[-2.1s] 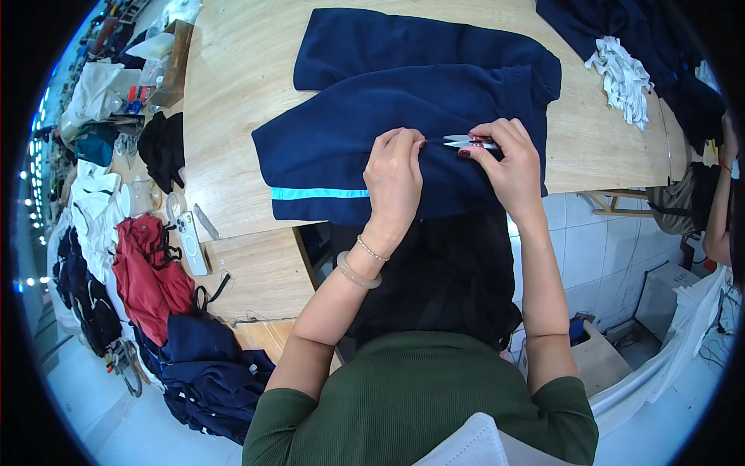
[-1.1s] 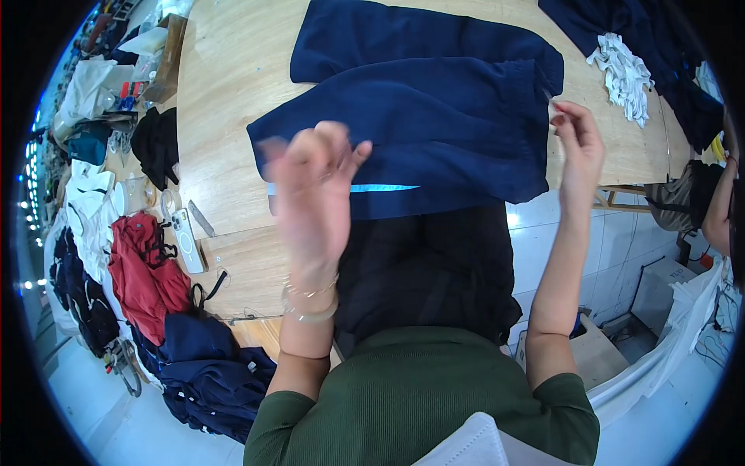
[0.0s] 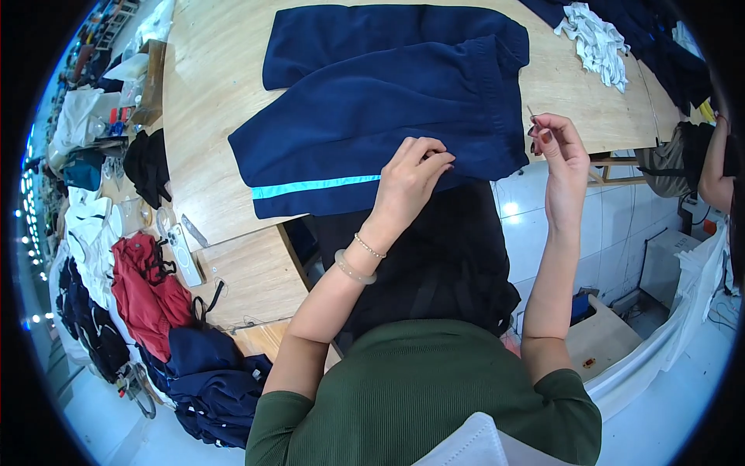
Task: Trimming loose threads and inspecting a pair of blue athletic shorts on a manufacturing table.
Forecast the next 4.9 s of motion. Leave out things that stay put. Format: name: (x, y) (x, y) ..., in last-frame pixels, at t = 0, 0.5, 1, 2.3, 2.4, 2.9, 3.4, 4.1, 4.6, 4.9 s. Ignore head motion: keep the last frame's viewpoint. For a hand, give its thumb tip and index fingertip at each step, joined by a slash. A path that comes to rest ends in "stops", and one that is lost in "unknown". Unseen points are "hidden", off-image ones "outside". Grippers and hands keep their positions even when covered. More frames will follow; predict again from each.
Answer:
thread snips with red trim: (536, 123) (515, 128) (507, 133) (510, 125) (510, 125) (510, 125) (507, 125) (489, 159) (488, 157) (478, 157)
left hand: (445, 167)/(450, 154) (445, 162)/(447, 158) (439, 157)/(444, 152) (435, 152)/(433, 148) (442, 159)/(439, 152) (448, 165)/(445, 159) (443, 157)/(440, 153) (447, 153)/(446, 136) (445, 149)/(444, 133) (436, 144)/(431, 127)
right hand: (540, 128)/(535, 120) (510, 134)/(511, 124) (500, 142)/(504, 129) (527, 119)/(500, 122) (527, 118)/(500, 122) (524, 121)/(503, 122) (522, 120)/(499, 121) (488, 165)/(493, 155) (487, 163)/(491, 154) (477, 163)/(482, 153)

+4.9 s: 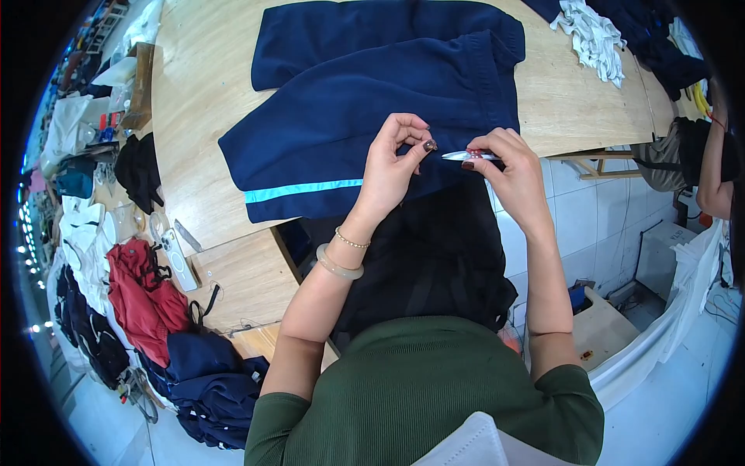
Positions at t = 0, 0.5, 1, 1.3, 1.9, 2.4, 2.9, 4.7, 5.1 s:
thread snips with red trim: (471, 155) (460, 157) (503, 140) (495, 148) (488, 156) (478, 162) (555, 126) (480, 139) (478, 130)
left hand: (429, 142)/(423, 125) (428, 141)/(422, 125) (438, 168)/(444, 160) (438, 164)/(443, 157) (440, 169)/(444, 161) (435, 158)/(438, 154) (434, 264)/(451, 246) (409, 185)/(395, 132) (418, 158)/(414, 157)
right hand: (471, 161)/(475, 151) (460, 162)/(465, 151) (502, 148)/(505, 136) (493, 155)/(497, 142) (487, 161)/(492, 152) (478, 165)/(483, 157) (535, 119)/(536, 125) (457, 141)/(454, 145) (466, 134)/(449, 130)

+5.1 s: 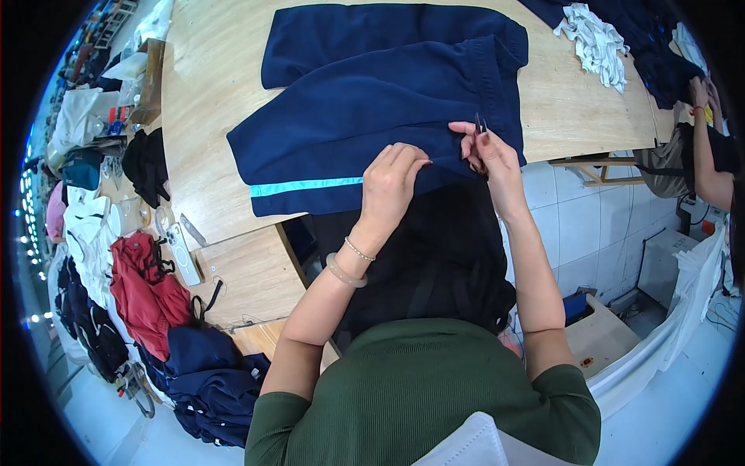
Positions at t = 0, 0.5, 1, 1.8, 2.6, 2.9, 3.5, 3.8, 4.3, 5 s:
navy athletic shorts with light blue stripe: (389, 100) (388, 100) (388, 100) (364, 100) (364, 82) (411, 72) (416, 81) (409, 78) (401, 71) (398, 70)
thread snips with red trim: (482, 133) (461, 152) (451, 155) hidden hidden (594, 76) (556, 134) (420, 143) (498, 162) (463, 132)
left hand: (423, 160)/(420, 159) (418, 152)/(416, 151) (417, 151)/(418, 150) (242, 191)/(245, 185) (282, 130)/(283, 114) (332, 145)/(320, 129) (386, 194)/(389, 159) (389, 183)/(395, 158) (351, 154)/(363, 145) (368, 138)/(377, 127)
right hand: (471, 137)/(455, 133) (459, 158)/(468, 148) (446, 161)/(460, 154) (435, 117)/(454, 132) (337, 109)/(333, 94) (559, 55)/(555, 60) (536, 133)/(527, 118) (419, 149)/(415, 134) (471, 160)/(475, 152) (454, 143)/(464, 117)

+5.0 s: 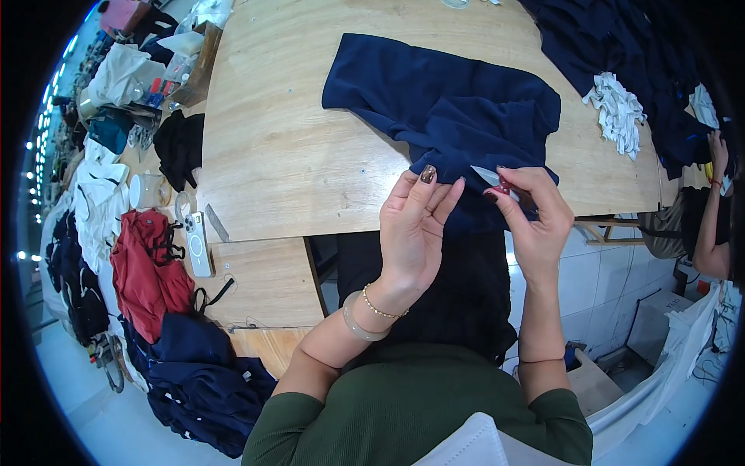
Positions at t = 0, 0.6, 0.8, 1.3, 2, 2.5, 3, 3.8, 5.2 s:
thread snips with red trim: (501, 184) (494, 178) (491, 181) (488, 180) (488, 182) (490, 180) (495, 189) (550, 182) (517, 152)
left hand: (424, 176)/(432, 168) (423, 173)/(433, 166) (424, 173)/(433, 168) (426, 171)/(436, 167) (427, 175)/(437, 171) (427, 174)/(437, 168) (422, 175)/(432, 168) (394, 202)/(395, 180) (422, 172)/(437, 174)
right hand: (491, 192)/(503, 172) (482, 187)/(496, 167) (482, 190)/(496, 172) (482, 190)/(496, 173) (477, 192)/(494, 175) (473, 189)/(489, 167) (485, 197)/(498, 177) (536, 183)/(541, 170) (510, 158)/(517, 151)

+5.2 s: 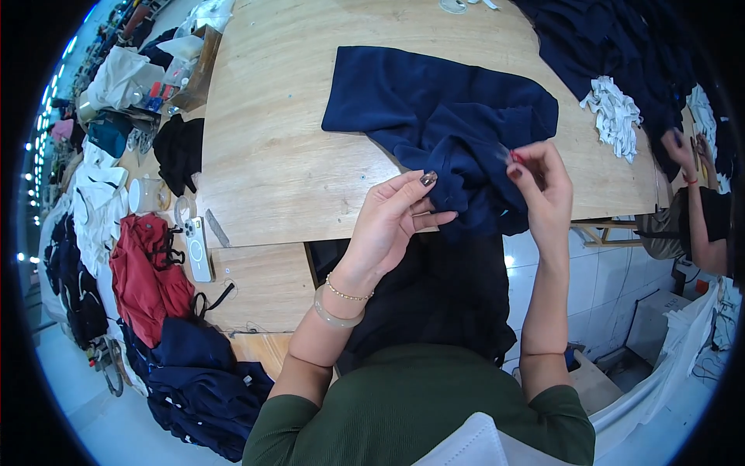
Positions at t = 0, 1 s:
thread snips with red trim: (514, 158) (488, 181)
right hand: (508, 164)/(515, 158) (473, 190)/(497, 183)

